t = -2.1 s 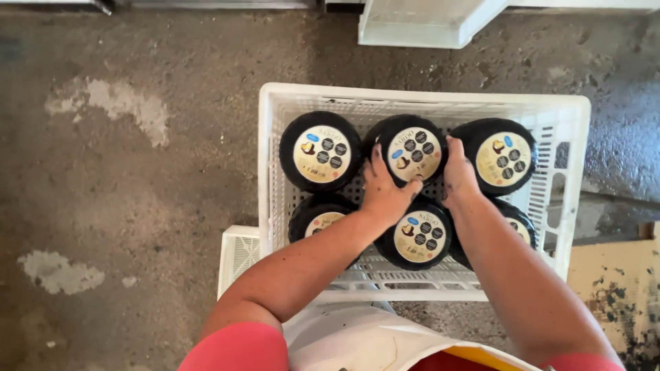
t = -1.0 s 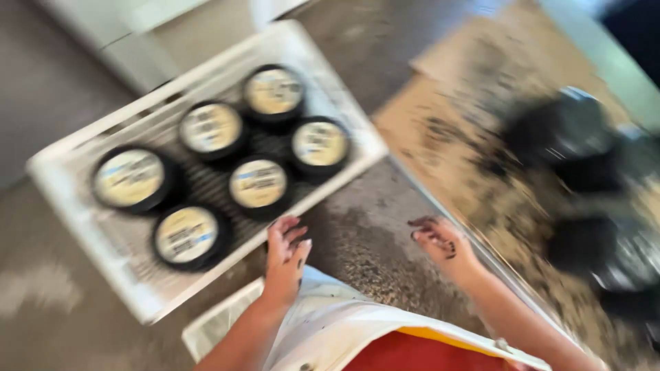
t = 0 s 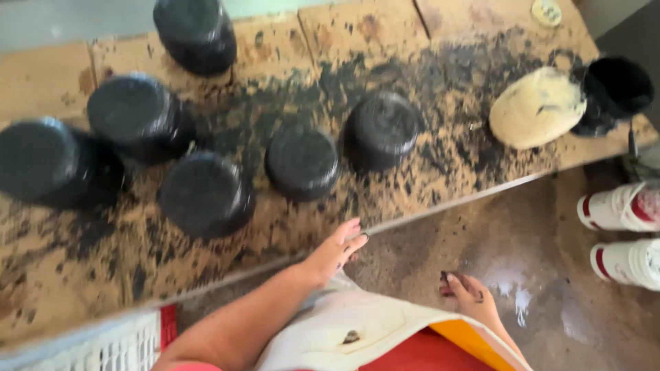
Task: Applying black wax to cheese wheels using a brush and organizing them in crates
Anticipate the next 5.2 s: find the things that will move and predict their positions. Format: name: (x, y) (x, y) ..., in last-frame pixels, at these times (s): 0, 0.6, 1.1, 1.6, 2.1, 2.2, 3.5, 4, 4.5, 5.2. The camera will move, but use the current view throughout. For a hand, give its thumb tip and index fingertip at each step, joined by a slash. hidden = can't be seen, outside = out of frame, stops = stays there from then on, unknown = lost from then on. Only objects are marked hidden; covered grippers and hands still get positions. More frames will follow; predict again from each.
small black paint roller: (629, 122) (629, 122) (629, 122) (629, 122) (620, 117) (619, 116) (617, 81) hidden hidden outside
left hand: (363, 237)/(359, 221) (353, 144)/(353, 169) (371, 191)/(368, 192) (374, 212)/(374, 211) (394, 203)/(388, 205) (399, 198)/(393, 204) (411, 199)/(404, 204) (360, 266)/(354, 265) outside outside
right hand: (449, 276)/(443, 278) (414, 114)/(410, 93) (431, 100)/(426, 85) (642, 128)/outside (623, 142)/(634, 134) (622, 141)/(627, 137) (636, 102)/(630, 100) unknown

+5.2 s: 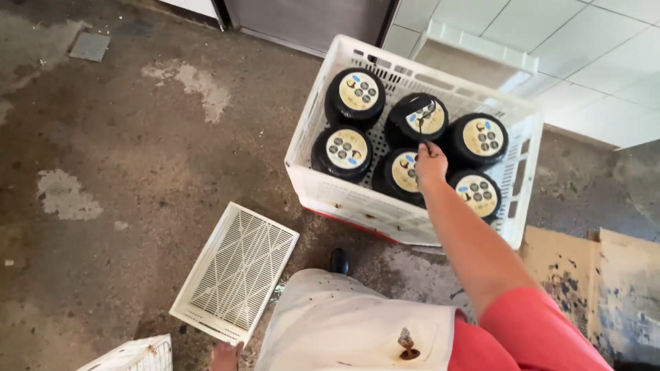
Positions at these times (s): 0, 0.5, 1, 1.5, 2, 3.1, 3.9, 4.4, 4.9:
small black paint roller: (419, 111) (414, 123) (454, 143) outside outside outside outside outside outside
left hand: (240, 341)/(242, 329) (230, 316)/(218, 318) (211, 298)/(199, 298) (296, 279)/(290, 267) outside outside outside outside outside
right hand: (424, 147)/(426, 145) (421, 147)/(424, 143) (449, 189)/(450, 188) outside outside outside outside outside outside

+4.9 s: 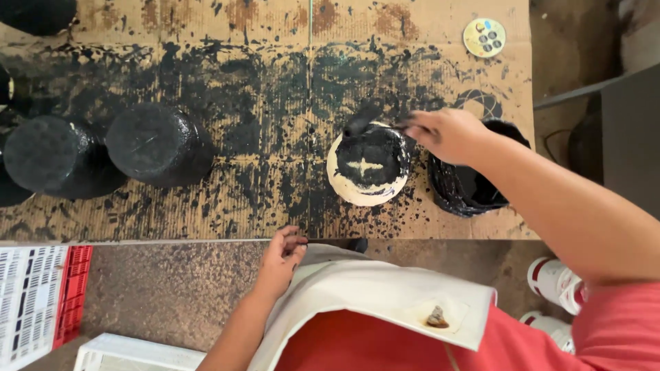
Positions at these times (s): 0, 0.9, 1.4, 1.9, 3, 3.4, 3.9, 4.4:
small black paint roller: (367, 121) (340, 186) (346, 156) (390, 140) (405, 165) (406, 151) (407, 159) (396, 192)
pale cheese wheel, partly coated in black wax: (368, 164) (368, 164) (368, 164) (368, 164) (349, 166) (344, 172) (354, 168) (363, 179)
left hand: (302, 249)/(296, 232) (301, 242)/(297, 221) (307, 238)/(294, 199) (337, 202)/(325, 138) (321, 215)/(312, 154) (320, 210)/(310, 154) (339, 212)/(317, 157) (361, 230)/(315, 184)
right hand: (412, 142)/(414, 137) (388, 182)/(391, 183) (407, 177)/(392, 157) (417, 185)/(417, 170) (415, 191)/(405, 192) (422, 188)/(411, 185) (420, 191)/(408, 190) (416, 224)/(406, 231)

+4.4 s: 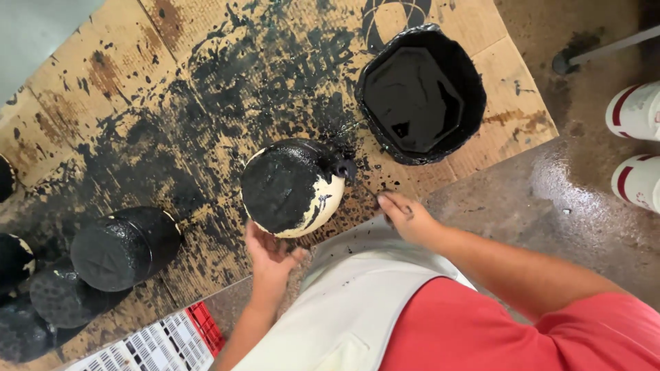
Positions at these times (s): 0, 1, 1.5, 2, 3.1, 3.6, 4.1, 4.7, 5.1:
small black paint roller: (344, 170) (332, 194) (319, 207) (319, 150) (321, 156) (321, 159) (383, 132) (404, 101) (402, 121)
pale cheese wheel, partly coated in black wax: (292, 189) (291, 179) (294, 179) (295, 178) (277, 182) (279, 180) (282, 182) (274, 178) (278, 184)
left hand: (307, 251)/(250, 218) (311, 229)/(255, 199) (298, 230)/(255, 197) (294, 235)/(256, 198) (222, 201)/(231, 183) (237, 210)/(233, 186) (309, 226)/(227, 198) (294, 214)/(215, 194) (303, 212)/(222, 191)
right hand: (379, 198)/(378, 203) (364, 230)/(371, 230) (357, 236)/(358, 227) (351, 191)/(354, 183) (358, 179)/(359, 188) (362, 181)/(360, 178) (425, 184)/(423, 168) (453, 112)/(457, 111) (449, 148)/(450, 136)

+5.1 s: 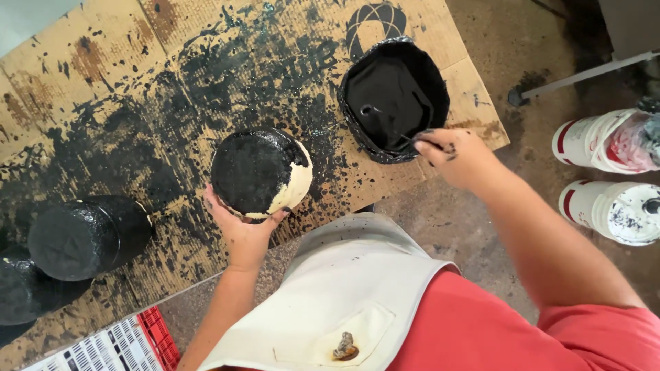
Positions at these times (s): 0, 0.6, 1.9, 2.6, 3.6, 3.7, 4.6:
small black paint roller: (377, 122) (356, 112) (286, 154) (263, 135) (278, 154) (294, 168) (313, 184)
pale cheese wheel, partly coated in black wax: (261, 174) (262, 176) (235, 164) (238, 167) (256, 177) stops
left hand: (284, 202)/(205, 177) (284, 202)/(206, 179) (217, 191)/(160, 161) (231, 198)/(170, 168) (279, 210)/(204, 182) (279, 209)/(204, 182) (262, 225)/(206, 177)
right hand: (418, 146)/(418, 137) (399, 142)/(395, 132) (313, 182)/(313, 176) (301, 171)/(297, 162) (314, 194)/(313, 193) (323, 210)/(323, 206) (336, 215)/(332, 229)

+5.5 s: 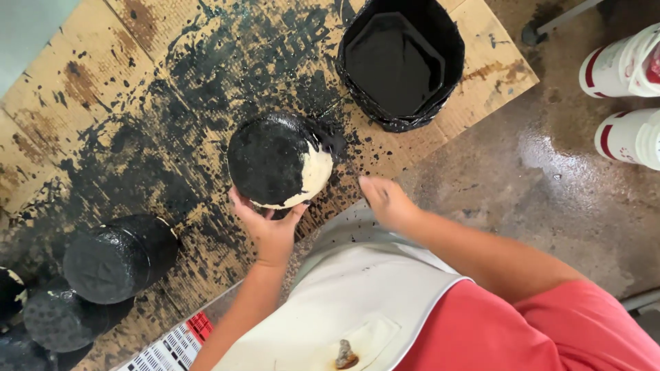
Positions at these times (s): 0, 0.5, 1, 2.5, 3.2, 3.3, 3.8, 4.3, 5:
small black paint roller: (332, 144) (328, 174) (326, 182) (331, 135) (331, 163) (325, 145) (339, 145) (307, 117) (330, 180)
pale cheese wheel, partly coated in black wax: (279, 161) (280, 164) (280, 162) (280, 165) (280, 161) (279, 162) (281, 163) (278, 169) (272, 181)
left hand: (309, 201)/(231, 182) (309, 205)/(234, 187) (298, 211)/(235, 187) (220, 186)/(224, 164) (223, 176)/(226, 159) (225, 175)/(227, 158) (226, 181)/(233, 165) (247, 201)/(235, 183) (250, 233)/(246, 212)
right hand: (363, 183)/(363, 201) (357, 201)/(376, 217) (360, 211)/(376, 217) (357, 179)/(354, 193) (376, 185)/(375, 205) (369, 175)/(366, 190) (375, 174)/(374, 186) (345, 139)/(354, 154) (374, 192)/(390, 188)

